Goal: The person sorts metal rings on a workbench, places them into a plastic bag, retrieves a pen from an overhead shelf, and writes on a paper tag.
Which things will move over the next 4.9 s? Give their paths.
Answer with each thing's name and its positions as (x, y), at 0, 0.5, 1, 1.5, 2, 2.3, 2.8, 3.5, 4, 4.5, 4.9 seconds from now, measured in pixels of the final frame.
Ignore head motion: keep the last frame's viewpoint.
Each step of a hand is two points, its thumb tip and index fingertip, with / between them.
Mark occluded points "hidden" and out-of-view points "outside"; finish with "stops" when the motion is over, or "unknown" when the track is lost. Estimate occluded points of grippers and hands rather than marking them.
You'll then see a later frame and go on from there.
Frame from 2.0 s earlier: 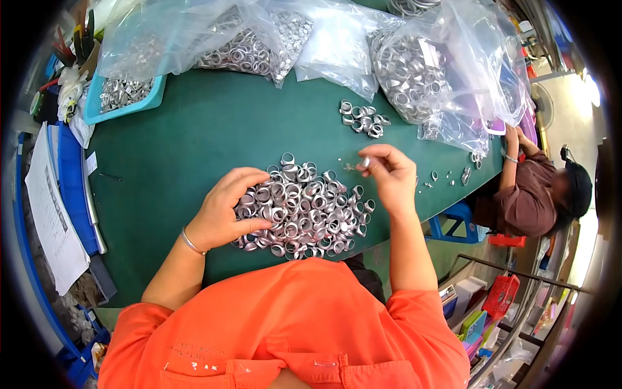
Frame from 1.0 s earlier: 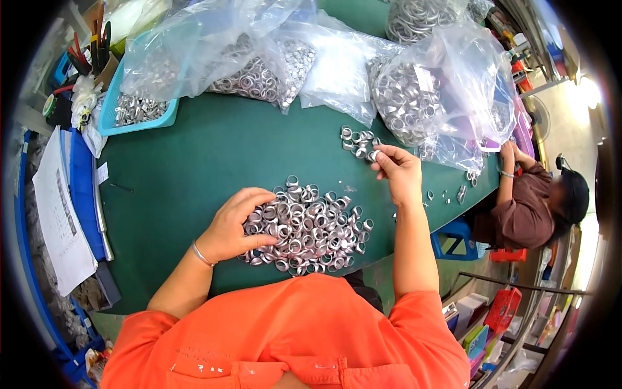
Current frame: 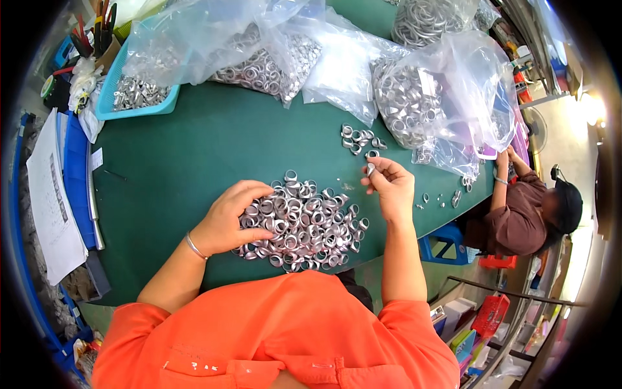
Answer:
silver metal ring: (373, 154) (371, 156) (373, 183) hidden hidden hidden hidden hidden hidden hidden hidden
silver metal ring: hidden hidden hidden (375, 143) (375, 143) (380, 145) (331, 201) hidden hidden hidden hidden
silver metal ring: hidden hidden hidden hidden hidden hidden (380, 144) (374, 169) hidden hidden hidden
silver metal ring: hidden hidden hidden hidden hidden hidden hidden hidden (358, 150) (366, 164) hidden
right hand: (370, 169)/(367, 161) (379, 157)/(378, 150) (374, 180)/(374, 177) (378, 158)/(378, 156) (354, 186)/(349, 186) (384, 143)/(387, 137) (346, 192)/(340, 193) (379, 170)/(375, 160) (369, 161)/(366, 157) (365, 163)/(362, 160) (351, 167)/(349, 164)

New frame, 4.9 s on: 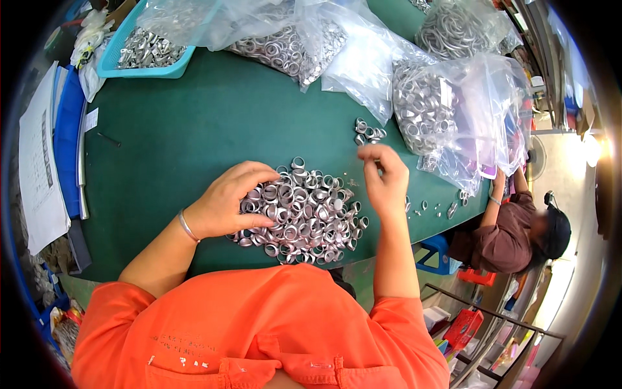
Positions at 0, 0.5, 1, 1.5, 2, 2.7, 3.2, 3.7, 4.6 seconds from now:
silver metal ring: hidden (358, 162) (336, 191) hidden hidden hidden hidden hidden hidden
silver metal ring: hidden hidden hidden (359, 123) (359, 123) (369, 149) hidden hidden hidden
silver metal ring: hidden hidden hidden hidden hidden hidden (371, 132) (371, 153) hidden
right hand: (359, 163)/(358, 159) (363, 165)/(365, 157) (343, 187)/(335, 176) (369, 132)/(367, 128) (344, 171)/(343, 172) (364, 156)/(375, 149) (372, 133)/(373, 127) (367, 152)/(368, 145) (375, 163)/(373, 158)

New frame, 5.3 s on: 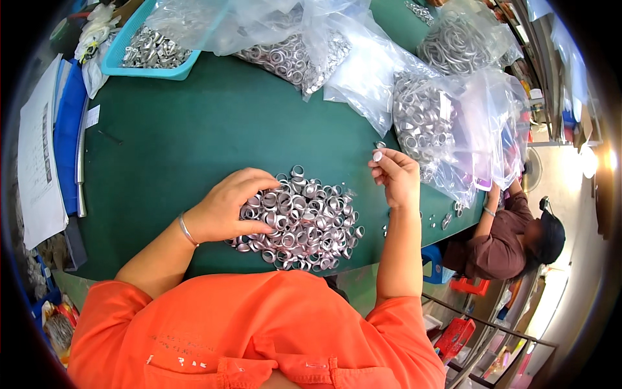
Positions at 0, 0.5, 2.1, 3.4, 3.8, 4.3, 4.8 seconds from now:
empty clear plastic bag: (362, 74) (362, 74) (362, 74) (363, 74) (373, 81) (385, 76) (397, 73)
left hand: (269, 230)/(277, 187) (269, 230)/(276, 186) (271, 228)/(279, 186) (269, 213)/(272, 192) (271, 216)/(273, 184) stops
right hand: (379, 153)/(376, 151) (364, 182)/(359, 179) (467, 37)/(467, 45) (372, 104)/(370, 102) (389, 79)/(386, 78) (427, 53)/(428, 54) (439, 45)/(441, 39)

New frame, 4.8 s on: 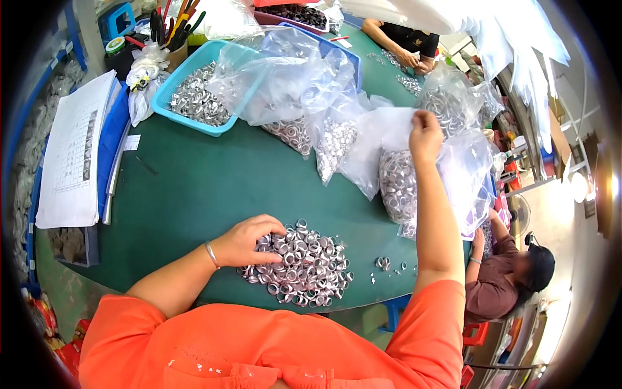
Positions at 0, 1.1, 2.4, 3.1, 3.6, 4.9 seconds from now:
empty clear plastic bag: (379, 146) (374, 181) (411, 337) (374, 330) (319, 337) (322, 327)
left hand: (278, 260)/(283, 235) (310, 214)/(316, 200) (401, 347)/(409, 330) (341, 332)/(338, 327) (274, 339)/(271, 332) (281, 337)/(280, 331)
right hand: (416, 118)/(418, 112) (337, 221)/(344, 231) (438, 347)/(434, 339) (353, 353)/(358, 344) (335, 335)/(335, 330) (347, 287)/(351, 283)

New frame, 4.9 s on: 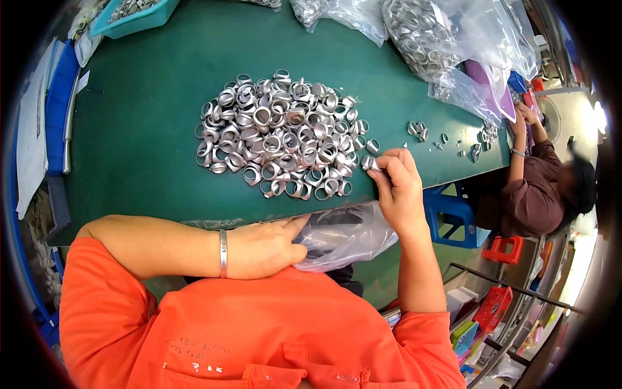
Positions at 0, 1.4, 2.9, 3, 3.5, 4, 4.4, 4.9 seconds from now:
empty clear plastic bag: (344, 236) (335, 241) (326, 243) stops
right hand: (373, 172)/(378, 164) (361, 173)/(365, 165) (329, 190)/(342, 171) (333, 190)/(342, 174) (339, 221)/(329, 202) (339, 241)/(341, 230) (330, 193)/(334, 179) (329, 179)/(334, 168)

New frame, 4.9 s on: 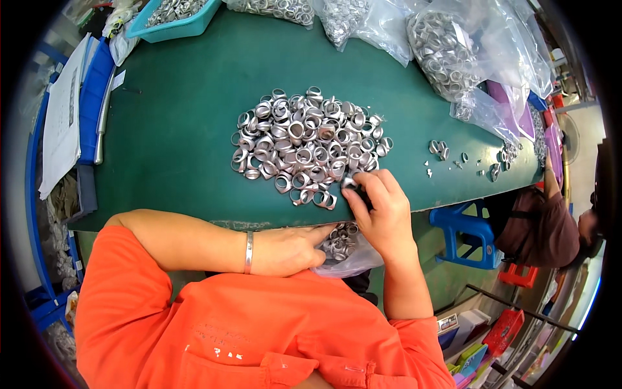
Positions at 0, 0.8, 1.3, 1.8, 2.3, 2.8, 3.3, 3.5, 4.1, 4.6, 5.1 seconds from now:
empty clear plastic bag: (347, 252) (355, 248) (353, 249) (356, 248) (360, 246) (360, 246) (360, 248) (352, 250) (345, 254) (358, 244) (355, 247)
silver metal ring: hidden hidden hidden hidden hidden hidden (376, 163) (356, 188) hidden hidden hidden
right hand: (353, 191)/(358, 180) (373, 179)/(384, 173) (355, 196)/(367, 176) (361, 174)/(372, 159) (382, 165)/(382, 157) (370, 155)/(380, 141) (369, 170)/(373, 153) (363, 205)/(364, 195) (322, 202)/(319, 188) (410, 173)/(409, 165) (385, 180)/(395, 181)

